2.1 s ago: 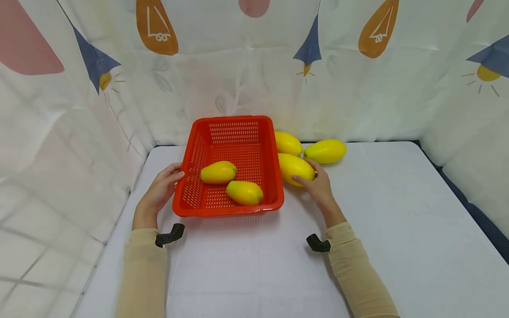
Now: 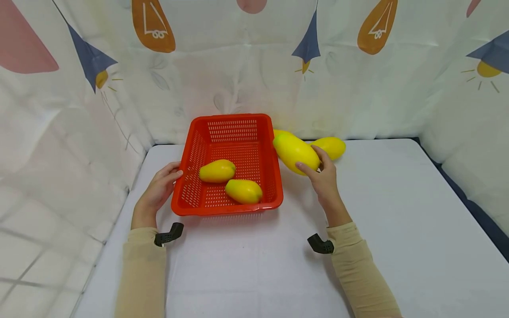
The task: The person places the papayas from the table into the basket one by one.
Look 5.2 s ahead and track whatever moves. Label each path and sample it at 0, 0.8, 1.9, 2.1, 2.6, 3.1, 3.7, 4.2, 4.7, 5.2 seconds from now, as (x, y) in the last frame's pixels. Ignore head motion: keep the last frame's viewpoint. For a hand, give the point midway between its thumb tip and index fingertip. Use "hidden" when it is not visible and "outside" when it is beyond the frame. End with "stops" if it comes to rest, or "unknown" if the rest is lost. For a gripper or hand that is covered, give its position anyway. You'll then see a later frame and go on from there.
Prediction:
yellow papaya: (296, 154) (293, 153) (281, 154) (280, 153) (273, 156) (268, 161) (248, 158) stops
right hand: (298, 154) (296, 153) (289, 154) (289, 154) (284, 157) (280, 159) (281, 159) (284, 160) (291, 160) (297, 158)

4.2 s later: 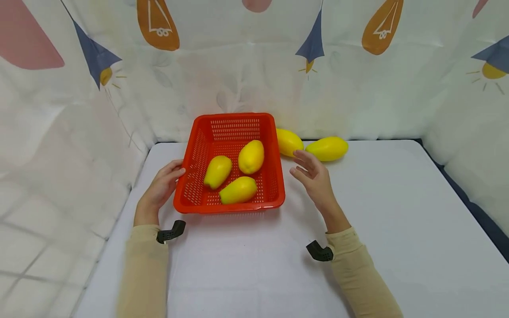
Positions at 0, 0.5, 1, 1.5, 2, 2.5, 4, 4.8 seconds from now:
right hand: (286, 160) (294, 159) (300, 157) (303, 156) (301, 155) (298, 150) (292, 143) (289, 141)

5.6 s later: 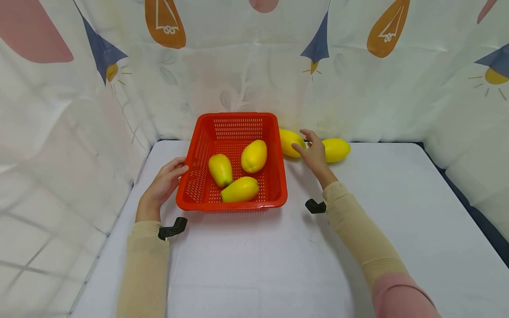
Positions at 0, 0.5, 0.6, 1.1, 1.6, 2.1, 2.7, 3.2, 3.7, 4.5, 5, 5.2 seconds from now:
yellow papaya: (291, 143) (291, 143) (291, 143) (291, 143) (289, 142) (287, 141) (286, 141) (287, 137) (288, 135) (292, 131) (294, 128) (294, 126)
right hand: (289, 137) (287, 136) (287, 135) (286, 135) (284, 137) (281, 138) (281, 140) (282, 137) (284, 135) (289, 130) (292, 127) (293, 126)

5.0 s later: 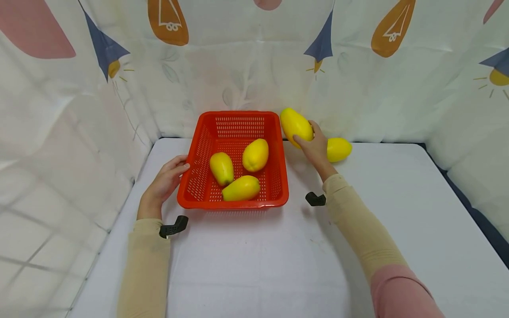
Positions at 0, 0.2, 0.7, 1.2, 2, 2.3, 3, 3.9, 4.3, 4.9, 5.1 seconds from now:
yellow papaya: (297, 127) (297, 125) (292, 122) (286, 121) (279, 122) (276, 123) (272, 125) (245, 144) stops
right hand: (294, 127) (295, 125) (290, 122) (284, 120) (278, 120) (276, 122) (273, 122) (282, 121) (291, 121) (307, 125) (312, 126)

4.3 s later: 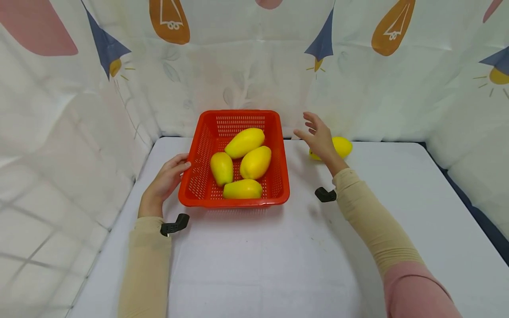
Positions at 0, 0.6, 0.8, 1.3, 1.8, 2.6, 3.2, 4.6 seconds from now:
right hand: (292, 120) (307, 124) (313, 125) (325, 130) (329, 134) (331, 139) (337, 140) (332, 148)

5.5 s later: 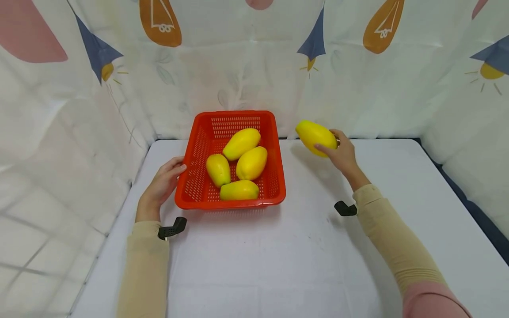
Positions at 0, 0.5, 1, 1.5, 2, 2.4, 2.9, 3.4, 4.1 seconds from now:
yellow papaya: (317, 139) (308, 135) (300, 135) (291, 132) (282, 133) (276, 134) (273, 136) (269, 139) (261, 140)
right hand: (318, 137) (309, 134) (300, 132) (291, 130) (283, 130) (276, 131) (273, 133) (268, 135) (260, 136)

